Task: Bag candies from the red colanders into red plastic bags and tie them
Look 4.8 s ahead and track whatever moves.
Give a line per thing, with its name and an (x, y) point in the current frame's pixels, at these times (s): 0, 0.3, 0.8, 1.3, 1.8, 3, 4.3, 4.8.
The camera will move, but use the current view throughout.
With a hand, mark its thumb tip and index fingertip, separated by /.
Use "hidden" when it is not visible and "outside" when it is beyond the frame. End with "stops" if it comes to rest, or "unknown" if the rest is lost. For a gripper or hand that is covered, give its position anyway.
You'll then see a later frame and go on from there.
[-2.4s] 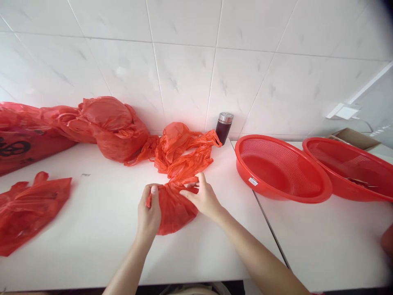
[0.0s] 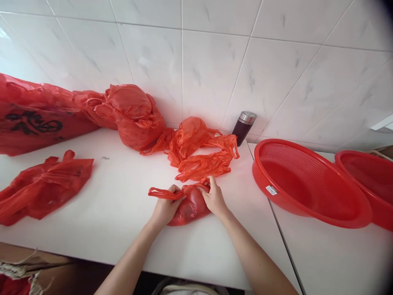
red plastic bag of candies: (189, 206) (189, 204) (190, 204) (191, 205) (194, 203) (73, 192) (118, 182) (118, 182)
red plastic bag: (204, 165) (204, 165) (204, 165) (204, 165) (204, 165) (204, 165) (199, 189) (199, 195)
left hand: (182, 194)/(180, 198) (179, 198)/(177, 200) (184, 192)/(184, 195) (183, 192)/(184, 192) (167, 193)/(170, 198) (76, 168)/(65, 173) (200, 196)/(197, 195) (174, 181)/(176, 168)
right hand: (200, 186)/(203, 183) (203, 185)/(207, 184) (198, 190)/(201, 188) (198, 191)/(203, 189) (215, 174)/(222, 183) (210, 179)/(211, 178) (212, 190)/(208, 180) (227, 214)/(218, 189)

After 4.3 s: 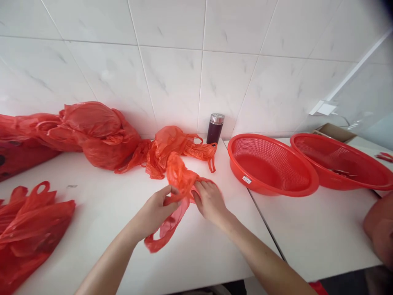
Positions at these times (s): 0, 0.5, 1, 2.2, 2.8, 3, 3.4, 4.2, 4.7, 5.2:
red plastic bag: (178, 195) (180, 201) (195, 201) (183, 226) (192, 234) (192, 238) (201, 239) (202, 222) (203, 223) (199, 222)
red plastic colander: (340, 164) (340, 164) (340, 164) (384, 243) (260, 170) (256, 167) stops
handful of red wrapped candies: hidden hidden hidden hidden (245, 180) (245, 180) (232, 188) (202, 205) (202, 220) (202, 220)
left hand: (180, 202)/(178, 202) (151, 193)/(152, 180) (156, 199)/(171, 195) (154, 215)/(158, 199) (164, 221)/(168, 204) (167, 225)/(170, 208) (174, 228)/(179, 212) (180, 220)/(174, 193) (178, 222)/(177, 195) (150, 234)/(147, 214)
right hand: (194, 193)/(189, 184) (211, 213)/(200, 190) (222, 211)/(213, 189) (328, 224)/(332, 213) (224, 152)/(223, 140) unknown

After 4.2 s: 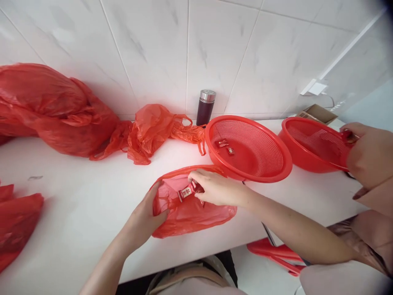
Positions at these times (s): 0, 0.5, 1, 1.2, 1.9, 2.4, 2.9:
red plastic bag: (192, 205) (192, 206) (188, 205) (188, 205) (188, 205) (188, 211) (177, 214)
handful of red wrapped candies: (190, 190) (191, 204) stops
few red wrapped candies: (225, 146) (225, 146) (225, 146) (221, 143) (225, 133) (190, 183) (183, 198)
left hand: (167, 206)/(160, 179) (166, 208)/(164, 182) (135, 223)/(131, 203) (130, 227)/(124, 207) (132, 224)/(127, 205) (152, 221)/(152, 215) (129, 221)/(132, 219)
right hand: (200, 192)/(188, 189) (192, 194)/(191, 183) (225, 154)/(223, 133) (219, 152)/(218, 138) (224, 144)/(221, 138) (190, 195)/(191, 187) (213, 199)/(200, 190)

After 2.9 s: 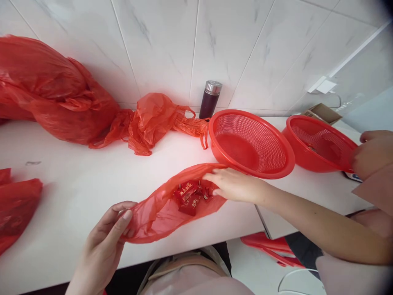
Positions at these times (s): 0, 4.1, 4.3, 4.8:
red plastic bag: (178, 205) (144, 198) (153, 200) (159, 198)
left hand: (130, 210)/(134, 208) (41, 91)/(43, 133) (111, 124)/(134, 120) (136, 118)/(134, 150)
right hand: (214, 192)/(202, 183) (227, 94)/(198, 36) (190, 94)/(144, 37) (136, 118)/(103, 89)

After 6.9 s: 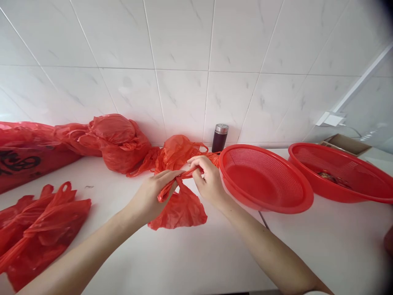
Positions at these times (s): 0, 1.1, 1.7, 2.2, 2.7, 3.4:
red plastic bag: (179, 209) (179, 201) (180, 200) (180, 200) (180, 204) (175, 203)
left hand: (172, 185)/(185, 175) (176, 184)/(173, 185) (174, 187)/(170, 184) (173, 188)/(169, 184) (174, 188)/(170, 184) (151, 198)/(153, 214)
right hand: (193, 173)/(191, 173) (184, 179)/(184, 184) (184, 179)/(187, 182) (180, 190)/(184, 184) (180, 185)/(185, 187) (191, 176)/(190, 187)

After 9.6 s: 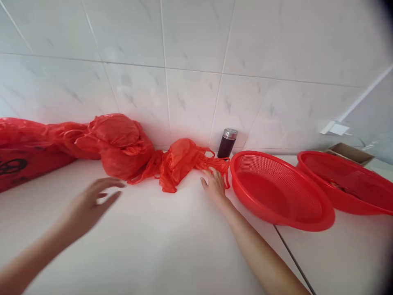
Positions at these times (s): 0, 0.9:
empty red plastic bag: (216, 166) (226, 225)
left hand: (136, 193)/(139, 187) (211, 216)/(211, 206)
right hand: (203, 182)/(202, 175) (247, 231)/(245, 221)

